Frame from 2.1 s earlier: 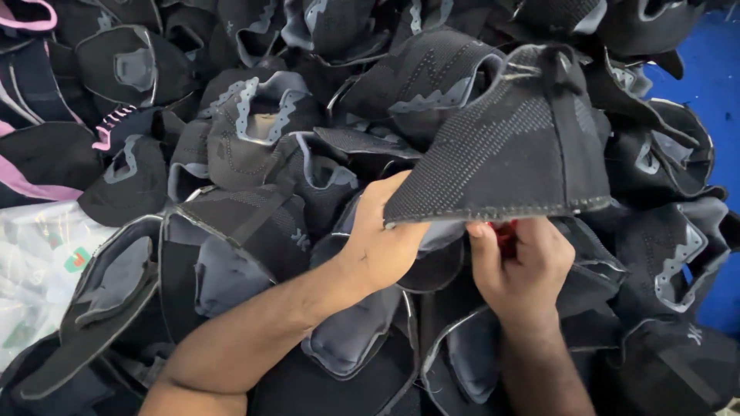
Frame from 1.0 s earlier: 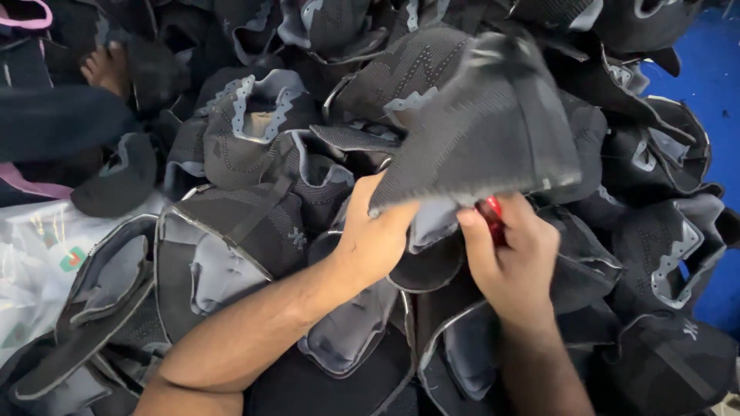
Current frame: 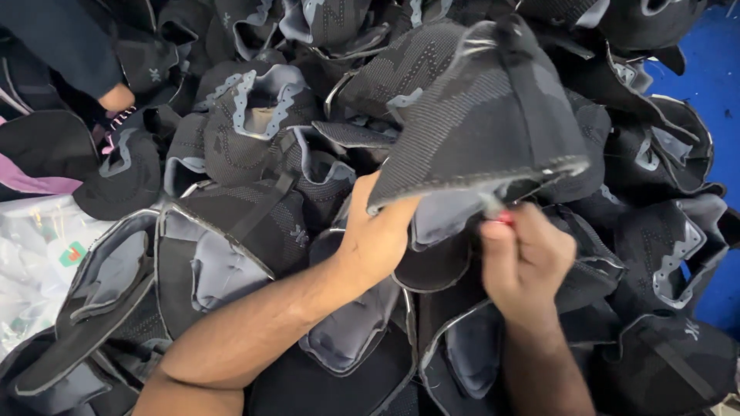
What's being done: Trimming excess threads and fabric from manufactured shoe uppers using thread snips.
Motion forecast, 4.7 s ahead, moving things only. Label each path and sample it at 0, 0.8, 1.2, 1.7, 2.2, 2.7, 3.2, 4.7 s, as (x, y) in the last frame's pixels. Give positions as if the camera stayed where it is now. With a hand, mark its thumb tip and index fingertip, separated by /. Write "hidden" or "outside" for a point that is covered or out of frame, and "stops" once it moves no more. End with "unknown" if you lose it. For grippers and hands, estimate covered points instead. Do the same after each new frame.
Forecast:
black knit shoe upper with grey lining: (480, 133) (455, 130) (460, 136) (448, 148) (452, 148) (427, 134) (381, 112) (354, 117)
red-handled thread snips: (499, 215) (516, 202) (517, 208) (539, 201) (570, 255) (550, 271) (525, 207) (519, 215)
left hand: (424, 186)/(438, 181) (397, 163)/(419, 149) (401, 172)/(421, 154) (399, 153)/(447, 144) (416, 165)/(432, 141) (434, 212)/(418, 125) (424, 206)/(401, 140) (408, 210)/(396, 154)
right hand: (485, 222)/(495, 229) (496, 204)/(505, 221) (513, 217)/(505, 231) (541, 213)/(518, 214) (518, 227)/(536, 231) (519, 222)/(524, 236) (516, 204)/(523, 210) (500, 220)/(511, 222)

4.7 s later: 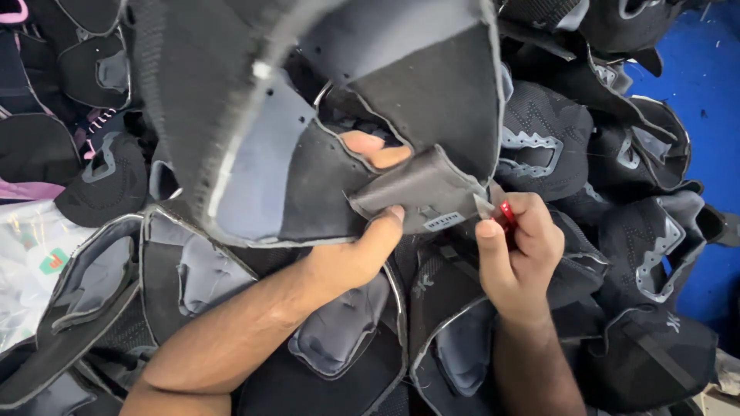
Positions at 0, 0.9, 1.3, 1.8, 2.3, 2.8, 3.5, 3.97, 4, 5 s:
black knit shoe upper with grey lining: (335, 116) (334, 113) (331, 114) (354, 117) (360, 115) (405, 119) (418, 123) (393, 121) (394, 121) (372, 114)
red-handled thread snips: (502, 211) (511, 211) (473, 218) (481, 223) (473, 223) (468, 226) (448, 234) (472, 230) (470, 231) (467, 224)
left hand: (392, 208)/(378, 152) (382, 189)/(352, 137) (389, 191)/(355, 141) (398, 203)/(369, 151) (396, 212)/(375, 120) (390, 195)/(401, 162) (380, 167)/(387, 159) (364, 160)/(376, 145) stops
right hand: (484, 217)/(494, 218) (514, 225)/(507, 221) (447, 221)/(472, 218) (468, 228)/(478, 237) (452, 223)/(471, 227) (444, 231)/(468, 229) (424, 247)/(449, 235) (447, 234)/(475, 237) (446, 234)/(473, 238) (441, 225)/(467, 227)

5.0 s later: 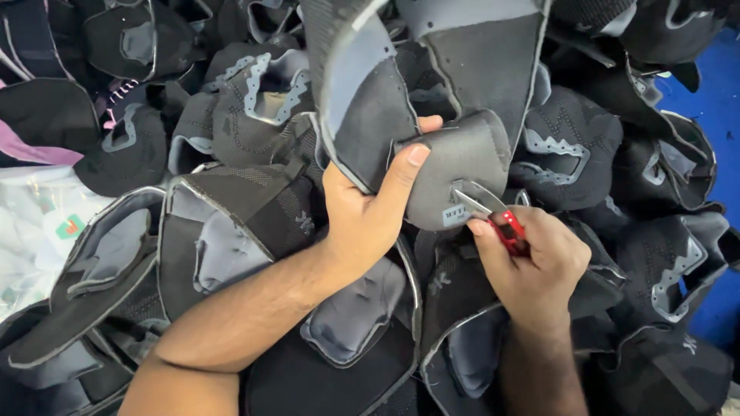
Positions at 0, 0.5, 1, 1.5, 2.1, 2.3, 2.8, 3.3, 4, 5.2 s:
black knit shoe upper with grey lining: (428, 98) (471, 110) (412, 94) (397, 113) (531, 257) (428, 288) (418, 280) (417, 280) (421, 285) (434, 121)
red-handled thread snips: (503, 222) (493, 232) (493, 230) (538, 217) (675, 219) (550, 227) (515, 220) (498, 228) (503, 233) (574, 251)
left hand: (415, 149)/(423, 132) (431, 163)/(442, 145) (406, 147)/(410, 123) (448, 206)/(424, 153) (462, 211)/(481, 165) (410, 145)/(443, 118) (433, 182)/(451, 138) (434, 183)/(455, 149) (439, 185)/(461, 151) (349, 109)/(349, 78)
right hand: (476, 220)/(503, 225) (463, 238)/(498, 243) (470, 232)/(494, 238) (505, 207)/(540, 226) (645, 218)/(593, 215) (545, 215)/(533, 220) (496, 219)/(520, 219) (474, 231)/(503, 224) (483, 237)/(510, 233) (565, 238)/(527, 253)

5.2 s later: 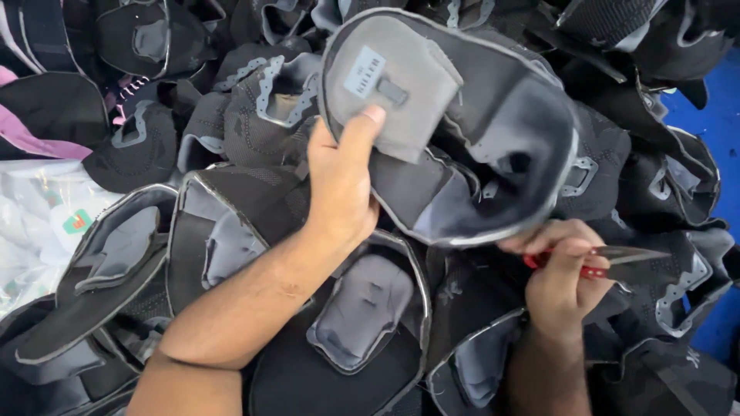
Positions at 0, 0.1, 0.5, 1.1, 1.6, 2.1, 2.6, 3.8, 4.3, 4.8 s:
black knit shoe upper with grey lining: (449, 127) (451, 127) (581, 175) (530, 170) (520, 159) (532, 162) (548, 172) (509, 167) (475, 168) (492, 154)
red-handled thread snips: (584, 261) (608, 272) (567, 261) (483, 240) (525, 221) (520, 226) (528, 232) (702, 332) (666, 259) (641, 210)
left hand: (365, 112)/(365, 82) (387, 127)/(401, 106) (471, 218)/(486, 193) (466, 209)/(469, 161) (445, 178)/(461, 157) (451, 186)/(469, 168) (465, 214)/(479, 193) (385, 160)/(411, 131) (315, 127)/(382, 103) (396, 148)/(420, 121)
right hand: (575, 248)/(535, 262) (595, 246)/(546, 245) (577, 290)/(566, 243) (464, 246)/(486, 230) (495, 219)/(525, 214) (493, 227)/(520, 227) (502, 230)/(528, 239) (614, 264)/(678, 262) (641, 255)/(583, 172) (643, 219)/(612, 175)

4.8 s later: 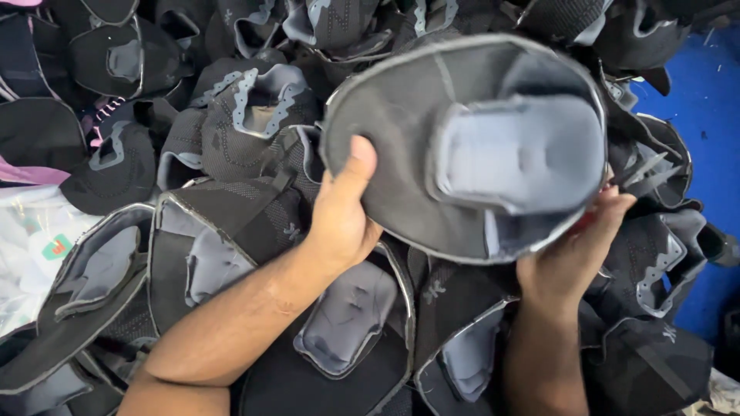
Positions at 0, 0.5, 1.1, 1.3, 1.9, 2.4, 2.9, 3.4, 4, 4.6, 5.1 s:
black knit shoe upper with grey lining: (465, 148) (608, 138) (554, 161) (543, 160) (499, 125) (508, 124) (531, 105) (475, 132) (438, 101) (468, 132) (454, 120)
red-handled thread snips: (613, 194) (612, 210) (658, 237) (650, 232) (578, 222) (582, 224) (477, 267) (590, 213) (508, 204) (502, 226) (497, 224)
left hand: (367, 147)/(392, 119) (465, 259)/(496, 218) (391, 160)/(403, 182) (355, 129)/(354, 130) (436, 191)/(452, 172) (441, 198)/(455, 177) (412, 194)/(430, 131) (427, 187)/(442, 160) (406, 165)/(415, 138) (424, 191)/(434, 158) (414, 181)/(421, 151)
right hand: (615, 203)/(584, 162) (555, 201)/(569, 187) (592, 205)/(623, 213) (593, 206)/(617, 213) (523, 219)/(535, 190) (528, 212)/(542, 202) (454, 267)/(439, 244) (565, 222)/(565, 207) (495, 205)/(511, 200) (480, 223)/(498, 231) (472, 224)/(498, 215)

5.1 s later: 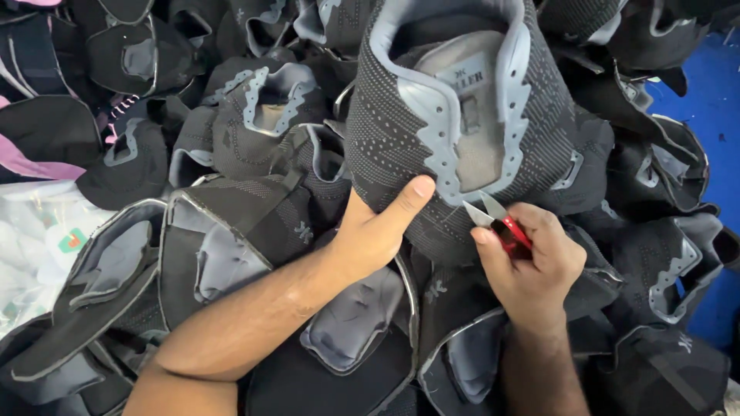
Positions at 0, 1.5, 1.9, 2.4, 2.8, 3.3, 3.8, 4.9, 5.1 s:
black knit shoe upper with grey lining: (462, 121) (486, 140) (489, 138) (480, 135) (416, 342) hidden hidden hidden hidden
red-handled thread snips: (505, 226) (590, 200) (592, 198) (603, 184) (630, 213) (622, 218) hidden (572, 150) (585, 118)
black knit shoe upper with grey lining: (433, 95) (433, 95) (433, 95) (433, 95) (433, 95) (433, 95) (433, 95) (447, 86) (442, 86)
left hand: (422, 182)/(429, 152) (446, 198)/(459, 175) (450, 202)/(465, 182) (441, 195)/(455, 174) (451, 300)/(462, 300) (396, 138)/(392, 104) (436, 161)/(443, 152) (424, 156)/(435, 150) (426, 157)/(438, 152)
right hand: (480, 226)/(507, 217) (569, 198)/(566, 184) (566, 195)/(567, 179) (577, 190)/(566, 189) (649, 208)/(593, 202) (653, 215)/(601, 212) outside (491, 118)/(506, 112) (560, 92)/(545, 90)

